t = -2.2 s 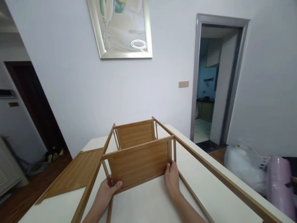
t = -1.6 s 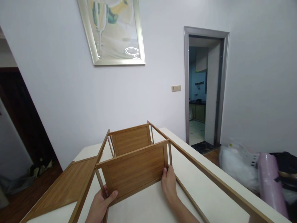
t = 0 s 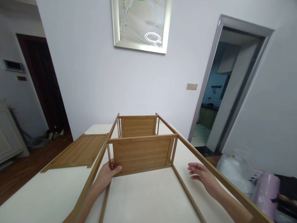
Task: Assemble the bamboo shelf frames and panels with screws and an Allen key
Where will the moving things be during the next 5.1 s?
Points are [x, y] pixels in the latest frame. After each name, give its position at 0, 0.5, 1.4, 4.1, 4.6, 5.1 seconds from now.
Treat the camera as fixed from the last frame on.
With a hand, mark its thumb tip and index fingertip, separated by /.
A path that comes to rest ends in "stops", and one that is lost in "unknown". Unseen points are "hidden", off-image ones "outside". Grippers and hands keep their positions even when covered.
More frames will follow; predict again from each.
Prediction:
bamboo shelf panel: [142, 155] [144, 156] [143, 155] [141, 159] stops
right hand: [193, 168]/[188, 167] [175, 167]/[172, 161] [172, 170]/[170, 163] [173, 170]/[171, 165] [172, 170]/[173, 168] [170, 169]/[172, 169]

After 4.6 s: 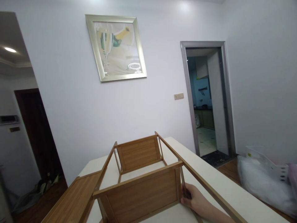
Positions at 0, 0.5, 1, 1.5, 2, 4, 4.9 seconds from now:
bamboo shelf panel: [142, 198] [144, 195] [146, 191] [147, 193] stops

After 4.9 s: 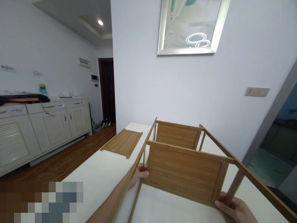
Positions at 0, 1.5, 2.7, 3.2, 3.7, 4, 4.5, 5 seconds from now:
left hand: [150, 173]/[149, 170] [151, 171]/[149, 164] [155, 183]/[156, 172] [155, 183]/[156, 172] [154, 185]/[156, 172] [153, 185]/[154, 173] [153, 185]/[152, 173] [152, 181]/[150, 170]
right hand: [215, 199]/[216, 200] [213, 200]/[210, 195] [226, 210]/[213, 195] [225, 212]/[213, 197] [224, 214]/[214, 197] [221, 209]/[213, 197] [217, 208]/[211, 194] [215, 207]/[210, 198]

